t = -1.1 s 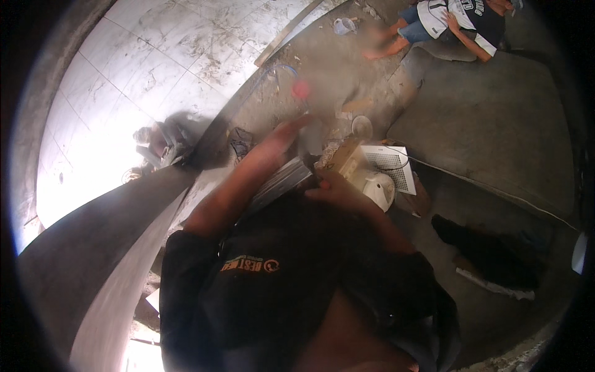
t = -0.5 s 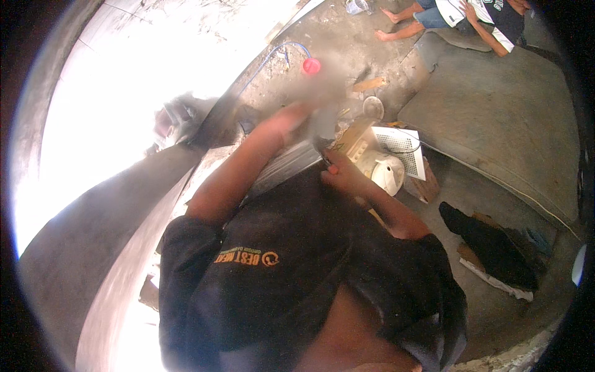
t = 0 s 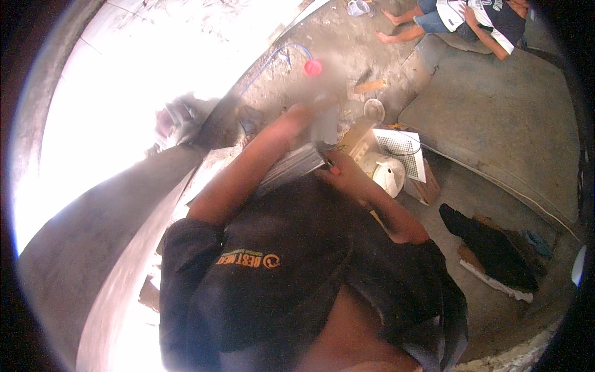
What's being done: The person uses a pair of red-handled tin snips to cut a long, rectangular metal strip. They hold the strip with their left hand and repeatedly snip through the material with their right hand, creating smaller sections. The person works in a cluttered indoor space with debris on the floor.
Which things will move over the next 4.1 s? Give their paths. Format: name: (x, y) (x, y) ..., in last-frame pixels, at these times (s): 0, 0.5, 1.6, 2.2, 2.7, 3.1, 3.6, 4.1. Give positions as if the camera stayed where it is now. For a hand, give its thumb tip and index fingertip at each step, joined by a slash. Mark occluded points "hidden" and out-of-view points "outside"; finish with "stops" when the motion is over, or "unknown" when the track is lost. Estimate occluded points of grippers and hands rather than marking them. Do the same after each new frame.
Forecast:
red-handled tin snips: (329, 163) (333, 169) (331, 164) (330, 167) (325, 158) (324, 158) (331, 150) (296, 146)
long metal strip: (291, 168) (293, 172) (293, 174) (289, 175) (285, 171) (286, 177) (280, 174) (264, 167)
short metal strip section: (324, 124) (325, 129) (327, 124) (323, 122) (316, 119) (310, 119) (278, 105) (258, 107)
left hand: (331, 97)/(336, 110) (329, 103)/(335, 112) (329, 96)/(340, 110) (313, 87)/(339, 104) (309, 88)/(331, 101) (308, 89)/(326, 98) (273, 84)/(291, 90) (253, 88)/(262, 94)
right hand: (316, 174)/(314, 154) (324, 182)/(323, 166) (335, 179)/(329, 162) (329, 175)/(331, 162) (317, 166)/(320, 153) (318, 170)/(316, 155) (326, 157)/(330, 151) (280, 161)/(285, 147)

